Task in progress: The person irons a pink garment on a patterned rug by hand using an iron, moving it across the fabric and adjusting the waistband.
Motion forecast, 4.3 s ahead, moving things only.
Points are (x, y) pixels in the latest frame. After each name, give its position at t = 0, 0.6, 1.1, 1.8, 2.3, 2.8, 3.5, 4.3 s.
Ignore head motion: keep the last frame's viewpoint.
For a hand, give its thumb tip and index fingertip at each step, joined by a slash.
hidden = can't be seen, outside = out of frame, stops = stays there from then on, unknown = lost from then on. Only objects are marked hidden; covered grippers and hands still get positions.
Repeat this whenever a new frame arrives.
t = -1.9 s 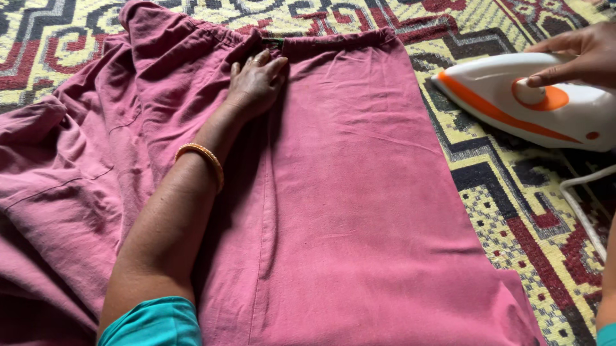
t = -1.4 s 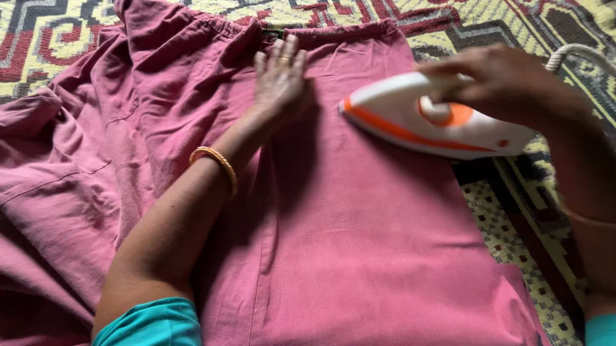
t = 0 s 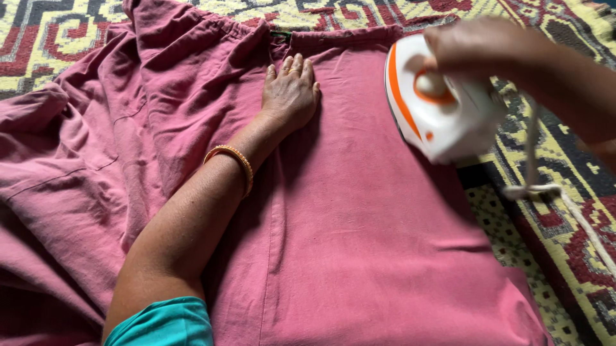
white and orange electric iron: (441, 99) (459, 173) (430, 104) (447, 168) (397, 100) (424, 161) (374, 94) (373, 62)
left hand: (317, 84)/(305, 58) (315, 84)/(305, 58) (317, 82)/(306, 56) (307, 79)/(299, 55) (305, 79)/(289, 42) (300, 78)/(290, 50) (285, 75)/(291, 54) (268, 61)/(287, 40)
right hand: (422, 59)/(429, 35) (445, 138)/(442, 96) (409, 75)/(413, 48) (422, 130)/(417, 91) (378, 73)/(382, 50) (399, 132)/(386, 92) (356, 65)/(348, 37) (335, 51)/(324, 27)

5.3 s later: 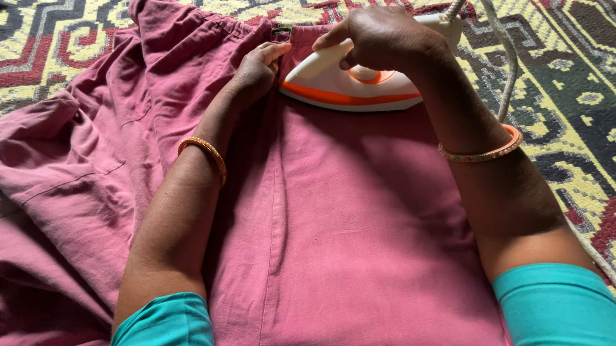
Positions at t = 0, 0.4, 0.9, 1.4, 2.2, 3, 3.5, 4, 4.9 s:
white and orange electric iron: (371, 72) (372, 106) (360, 110) (429, 101) (375, 49) (414, 44) (364, 77) (356, 128) (476, 153)
left hand: (271, 63)/(288, 44) (273, 62)/(290, 45) (273, 66)/(290, 48) (299, 70)/(305, 49) (279, 59)/(280, 36) (290, 63)/(297, 50) (280, 61)/(292, 51) (276, 64)/(292, 47) (347, 99)/(341, 73)
right hand: (349, 70)/(321, 47) (376, 104)/(332, 93) (361, 105)/(320, 94) (429, 113)/(411, 109) (347, 32)/(342, 17) (384, 34)/(379, 17) (341, 72)/(324, 57) (356, 135)/(320, 123) (486, 143)/(494, 117)

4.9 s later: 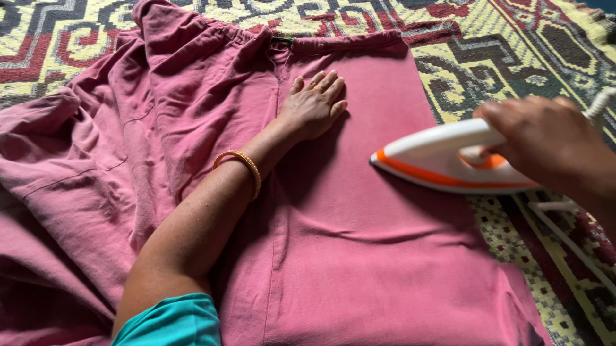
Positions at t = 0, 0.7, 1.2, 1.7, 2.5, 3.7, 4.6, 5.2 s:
white and orange electric iron: (467, 161) (384, 60) (376, 57) (367, 54) (368, 97) (442, 196) (390, 53) (361, 128)
left hand: (344, 102)/(338, 77) (284, 64)/(291, 46) (277, 56)/(294, 43) (276, 39)/(283, 23) (287, 44)/(288, 32) (338, 93)/(334, 63) (294, 36)/(293, 23) (300, 35)/(300, 28)
right hand: (477, 152)/(485, 127) (382, 52)/(381, 24) unknown

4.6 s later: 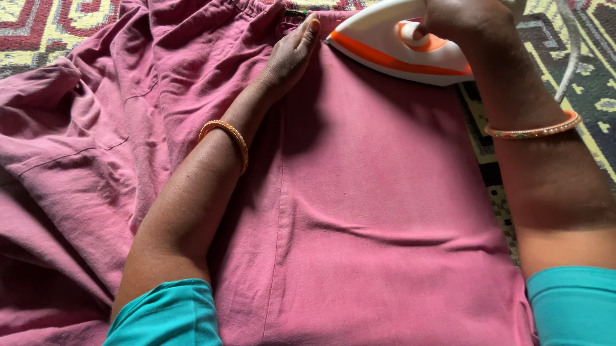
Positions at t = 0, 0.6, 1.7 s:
white and orange electric iron: (416, 44) (384, 124) (457, 99)
left hand: (315, 24)/(314, 11) (321, 23)/(320, 16) (329, 59)/(314, 36)
right hand: (414, 34)/(421, 10) (379, 130)/(389, 93) (460, 79)/(469, 55)

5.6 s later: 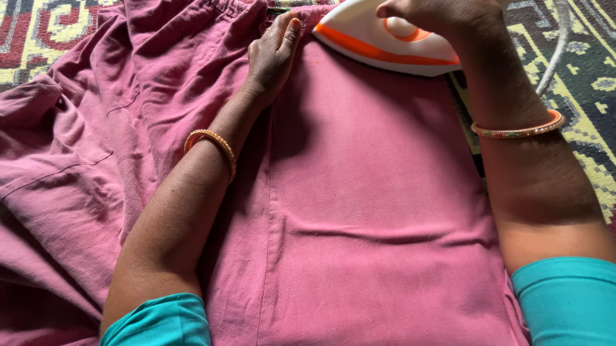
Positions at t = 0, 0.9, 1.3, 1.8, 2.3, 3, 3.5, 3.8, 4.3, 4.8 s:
white and orange electric iron: (399, 37) (382, 43) (373, 46) (382, 43) (376, 45) (375, 63) (374, 56) (377, 74) (373, 93) (374, 132)
left hand: (296, 23)/(296, 12) (296, 21)/(294, 12) (295, 20)/(296, 13) (302, 31)/(299, 19) (296, 23)/(298, 20) (294, 20)/(294, 32) (291, 18)/(293, 30) (291, 20)/(291, 31) (299, 48)/(299, 25) (303, 54)/(297, 23)

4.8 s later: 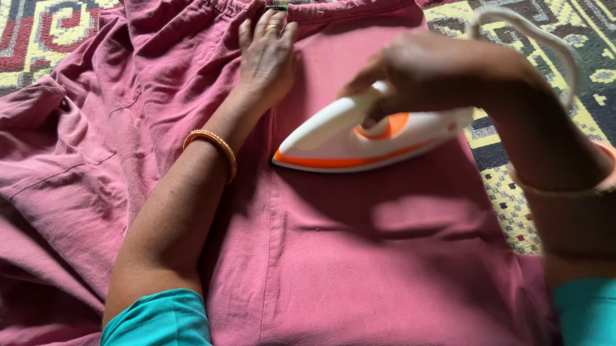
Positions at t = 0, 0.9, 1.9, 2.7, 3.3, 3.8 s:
white and orange electric iron: (373, 130) (426, 175) (466, 189) (445, 170) (397, 69) (467, 53)
left hand: (302, 52)/(295, 22) (345, 80)/(340, 48) (343, 78)/(339, 47) (304, 32)/(296, 21) (293, 22)/(294, 19) (297, 26)/(295, 16)
right hand: (367, 135)/(346, 98) (439, 179)/(395, 150) (475, 190)/(440, 155) (432, 165)/(449, 132) (388, 65)/(392, 24) (459, 50)/(475, 13)

